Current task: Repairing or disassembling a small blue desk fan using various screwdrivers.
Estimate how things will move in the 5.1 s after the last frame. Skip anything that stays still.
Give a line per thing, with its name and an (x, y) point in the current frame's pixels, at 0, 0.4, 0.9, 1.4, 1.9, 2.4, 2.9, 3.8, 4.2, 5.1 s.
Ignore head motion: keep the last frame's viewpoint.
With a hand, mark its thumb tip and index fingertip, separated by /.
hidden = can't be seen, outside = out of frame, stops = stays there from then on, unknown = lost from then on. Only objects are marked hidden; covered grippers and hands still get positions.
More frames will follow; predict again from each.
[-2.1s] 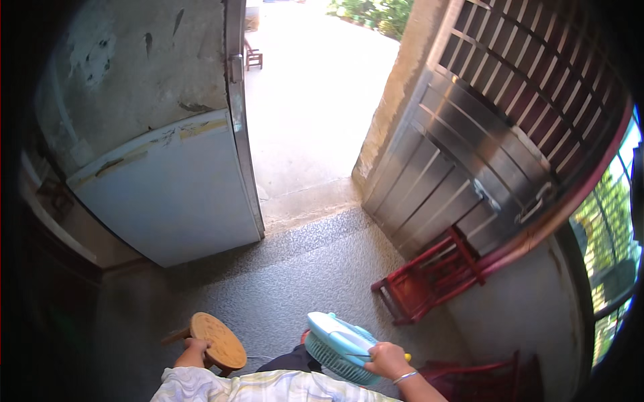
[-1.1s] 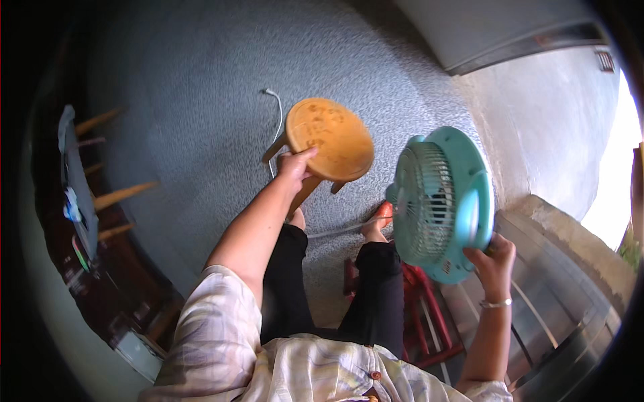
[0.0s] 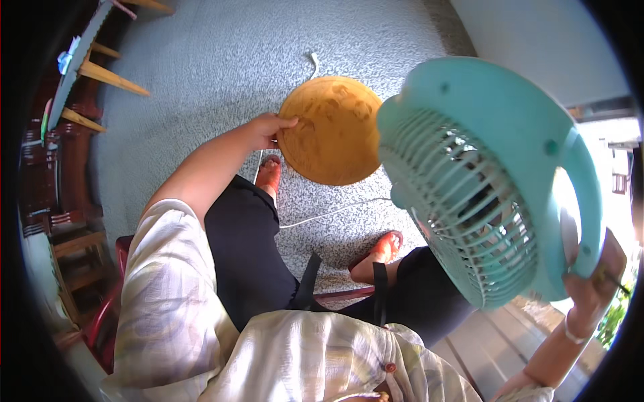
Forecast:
small blue desk fan: (488, 183) (480, 186) (484, 180) (410, 193) (420, 171) (406, 212) (379, 238) (362, 274) (365, 285) (366, 261)
round wooden stool: (333, 131) (359, 158) (373, 166) hidden hidden hidden hidden hidden hidden hidden
yellow-handled screwdriver: (612, 279) (612, 245) (631, 214) (548, 196) (561, 181) (539, 223) (488, 294) (404, 347) (395, 368) (372, 376)
left hand: (293, 119)/(294, 124) (374, 131)/(370, 123) (378, 131)/(373, 133) (326, 121)/(325, 123) (326, 110)/(321, 100) (315, 147)/(314, 133) (354, 364)/(363, 354) (365, 337)/(376, 320) (379, 339)/(389, 322) (378, 326)/(387, 310)
right hand: (568, 274)/(579, 247) (577, 254)/(589, 222) (595, 233)/(594, 208) (534, 193)/(524, 193) (548, 164)/(531, 170) (521, 202)/(512, 203) (476, 259)/(476, 274) (405, 325)/(402, 327) (387, 365)/(397, 355) (363, 385)/(379, 363)

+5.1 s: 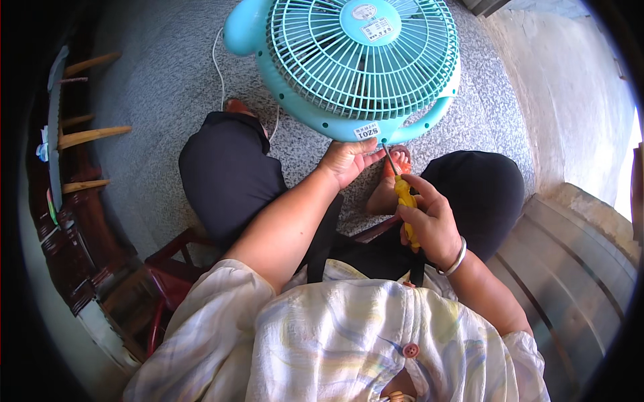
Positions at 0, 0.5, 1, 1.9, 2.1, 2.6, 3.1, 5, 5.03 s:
small blue desk fan: (358, 58) (357, 63) (349, 71) (329, 78) (331, 82) (336, 69) (346, 62) (352, 72) (352, 72)
yellow-handled screwdriver: (404, 195) (405, 183) (402, 180) (372, 172) (368, 184) (386, 171) (399, 175) (418, 187) (416, 186)
left hand: (374, 139)/(374, 124) (375, 141)/(375, 125) (367, 147)/(369, 132) (350, 153)/(353, 135) (350, 156)/(353, 138) (333, 135)/(355, 137) (278, 103)/(307, 102) (296, 112)/(312, 105) (295, 111)/(311, 105)
right hand: (403, 211)/(402, 179) (406, 184)/(402, 160) (404, 202)/(408, 179) (373, 176)/(379, 168) (375, 192)/(383, 174) (399, 204)/(401, 181) (414, 192)/(412, 177) (423, 197)/(438, 179) (421, 197)/(436, 180)

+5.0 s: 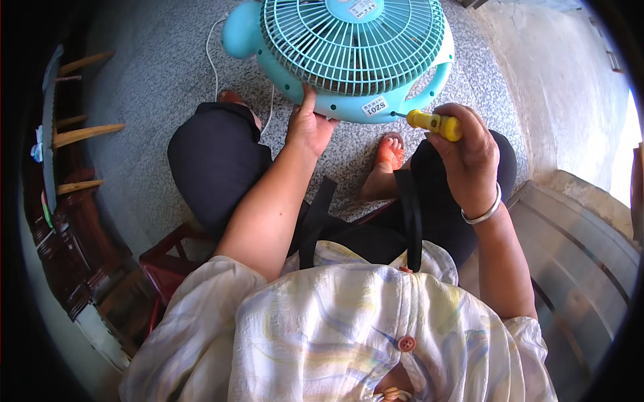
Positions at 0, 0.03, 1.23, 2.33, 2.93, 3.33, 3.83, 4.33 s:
small blue desk fan: (352, 44) (352, 44) (336, 46) (343, 46) stops
yellow-handled screwdriver: (427, 122) (425, 122) (401, 117) (415, 124) (414, 124) (419, 122) (418, 123) (425, 119)
left hand: (306, 83)/(318, 79) (304, 83)/(318, 79) (297, 85)/(302, 80) (302, 86)/(306, 81) stops
right hand: (433, 132)/(443, 111) (431, 133)/(441, 113) (416, 121)/(411, 100) (431, 125)/(430, 109) (419, 131)/(427, 115) (427, 125)/(433, 107) (432, 129)/(433, 111) (446, 133)/(435, 108)

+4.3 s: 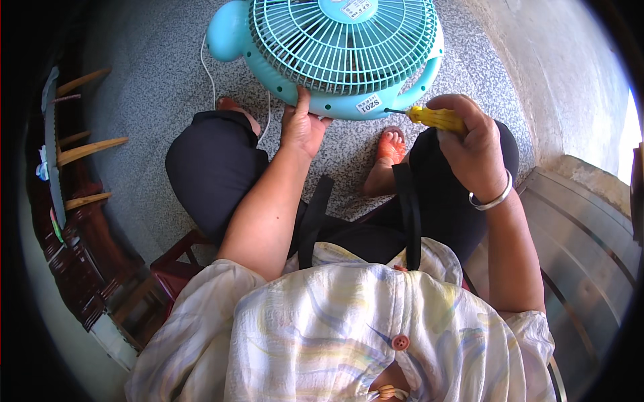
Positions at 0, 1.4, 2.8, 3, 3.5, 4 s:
small blue desk fan: (341, 42) (347, 44) (288, 44) (281, 50) (276, 52) (271, 72)
yellow-handled screwdriver: (427, 117) (426, 120) (294, 139) (278, 145) (255, 135) (264, 163)
left hand: (301, 85)/(307, 80) (306, 89)/(308, 80) (262, 99)/(273, 89) (256, 104)/(268, 92) (257, 105)/(268, 97) (254, 126)/(278, 112)
right hand: (448, 129)/(436, 105) (436, 127)/(436, 102) (311, 159)/(313, 135) (293, 165)/(290, 140) (265, 148)/(261, 124) (272, 175)/(273, 155)

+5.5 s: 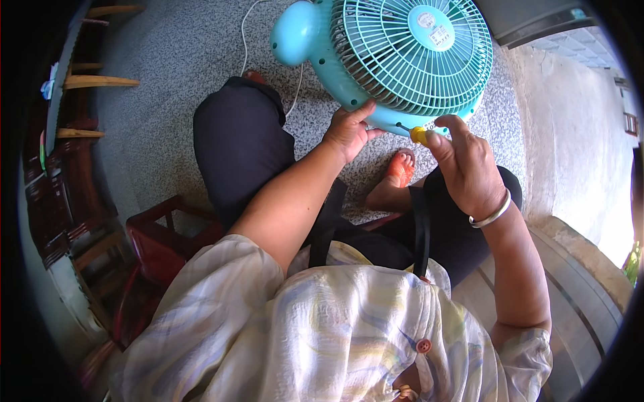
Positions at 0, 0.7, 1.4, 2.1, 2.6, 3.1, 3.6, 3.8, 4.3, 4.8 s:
small blue desk fan: (401, 55) (404, 57) (403, 57) (407, 59) (404, 58) (410, 56) (411, 56) (411, 55) (413, 53) (416, 53)
yellow-handled screwdriver: (424, 137) (427, 139) (424, 143) (434, 145) (432, 135) (445, 139) (449, 143) (453, 147) (460, 134) (459, 136)
left hand: (372, 98)/(376, 94) (375, 101)/(378, 94) (376, 103)/(379, 95) (380, 102)/(381, 96) (378, 101)/(379, 94) (384, 99)/(384, 93) (384, 99)/(384, 93) (381, 99)/(383, 94) (384, 94)/(387, 91) (389, 92)/(390, 89)
right hand: (434, 138)/(440, 131) (434, 153)/(441, 140) (417, 187)/(430, 151) (425, 168)/(436, 148) (437, 128)/(436, 138) (458, 140)/(453, 133) (450, 152)/(463, 138) (465, 162)/(472, 138) (464, 148)/(472, 126) (460, 155)/(467, 126)

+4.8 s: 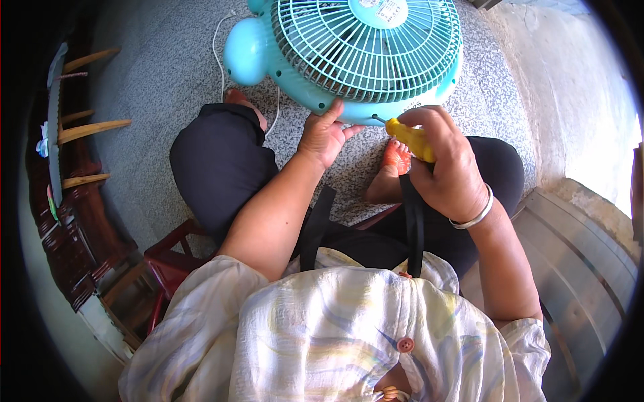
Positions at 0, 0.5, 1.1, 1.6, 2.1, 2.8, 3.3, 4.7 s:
small blue desk fan: (361, 46) (364, 46) (367, 43) (364, 41) (371, 37) (359, 42) (347, 52) (335, 60)
yellow-handled screwdriver: (404, 135) (408, 127) (430, 124) (419, 121) (423, 123) (395, 126) (378, 132) (358, 158)
left hand: (337, 98)/(346, 91) (340, 97)/(349, 92) (344, 93)/(353, 88) (339, 93)/(350, 88) (348, 91)/(356, 85) (337, 100)/(345, 90) (330, 105)/(338, 97) (323, 119)/(330, 109)
right hand: (413, 155)/(411, 121) (415, 146)/(421, 119) (438, 140)/(441, 121) (419, 131)/(429, 117) (419, 143)/(425, 117) (413, 154)/(407, 135) (388, 144)/(395, 133) (368, 164)/(368, 151)

